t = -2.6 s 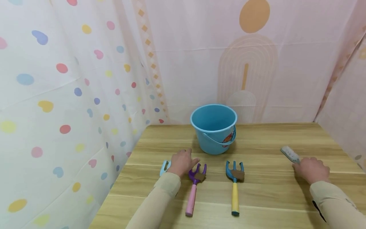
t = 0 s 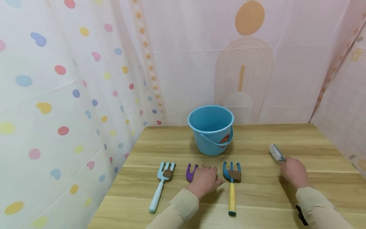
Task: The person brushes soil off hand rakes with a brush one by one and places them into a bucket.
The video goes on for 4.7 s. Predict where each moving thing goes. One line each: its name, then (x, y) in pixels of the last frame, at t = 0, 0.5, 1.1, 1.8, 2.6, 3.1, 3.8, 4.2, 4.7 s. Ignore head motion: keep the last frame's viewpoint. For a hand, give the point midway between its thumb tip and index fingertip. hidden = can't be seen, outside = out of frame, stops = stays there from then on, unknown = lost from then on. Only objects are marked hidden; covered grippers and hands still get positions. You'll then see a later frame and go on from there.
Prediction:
gray scrub brush with white bristles: (284, 162) (276, 161) (270, 163) (269, 163) (269, 166) (265, 165) (252, 164) (245, 164) (240, 166)
blue hand rake with yellow handle: (232, 184) (232, 184) (232, 184) (227, 185) (221, 179) (217, 173) (216, 169) stops
left hand: (210, 177) (216, 181) (224, 188) (216, 187) (210, 179) (207, 177) (207, 172) stops
right hand: (275, 164) (266, 164) (259, 164) (258, 167) (258, 168) (257, 170) (243, 163) (233, 164) (228, 166)

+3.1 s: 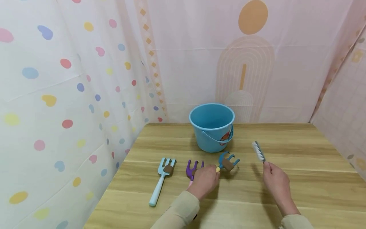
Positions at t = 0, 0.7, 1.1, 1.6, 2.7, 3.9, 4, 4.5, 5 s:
gray scrub brush with white bristles: (265, 162) (252, 161) (245, 160) (240, 163) (251, 160) (242, 162) stops
right hand: (256, 167) (243, 160) (233, 161) (228, 163) (238, 159) (231, 161) stops

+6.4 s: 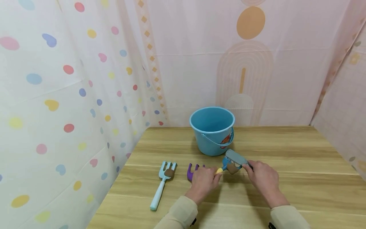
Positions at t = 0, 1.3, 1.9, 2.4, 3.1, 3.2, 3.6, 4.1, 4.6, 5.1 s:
gray scrub brush with white bristles: (247, 164) (251, 162) (253, 162) (255, 165) (263, 160) (260, 161) (246, 167) (252, 165) (240, 169) (243, 167)
right hand: (236, 162) (239, 162) (242, 160) (243, 163) (252, 157) (248, 159) (235, 165) (240, 164) (229, 168) (232, 167)

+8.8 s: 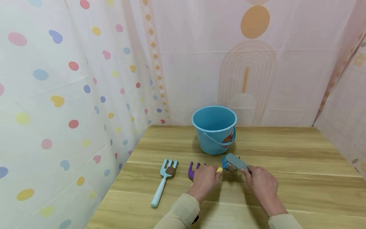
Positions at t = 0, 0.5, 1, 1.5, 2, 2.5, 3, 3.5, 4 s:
gray scrub brush with white bristles: (246, 168) (250, 163) (244, 167) (246, 166) (247, 166) (259, 165) (249, 167) stops
right hand: (235, 167) (237, 163) (234, 166) (235, 165) (236, 165) (248, 165) (236, 165) stops

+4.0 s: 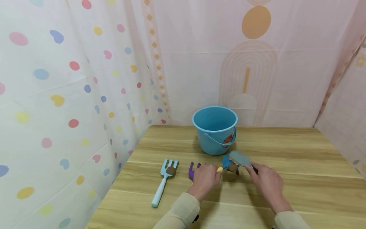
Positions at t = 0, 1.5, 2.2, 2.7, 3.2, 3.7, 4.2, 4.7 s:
gray scrub brush with white bristles: (251, 165) (248, 167) (250, 167) (253, 164) (251, 166) (254, 165) (255, 163) (259, 163)
right hand: (238, 164) (236, 168) (239, 168) (241, 166) (238, 167) (242, 166) (244, 165) (247, 165)

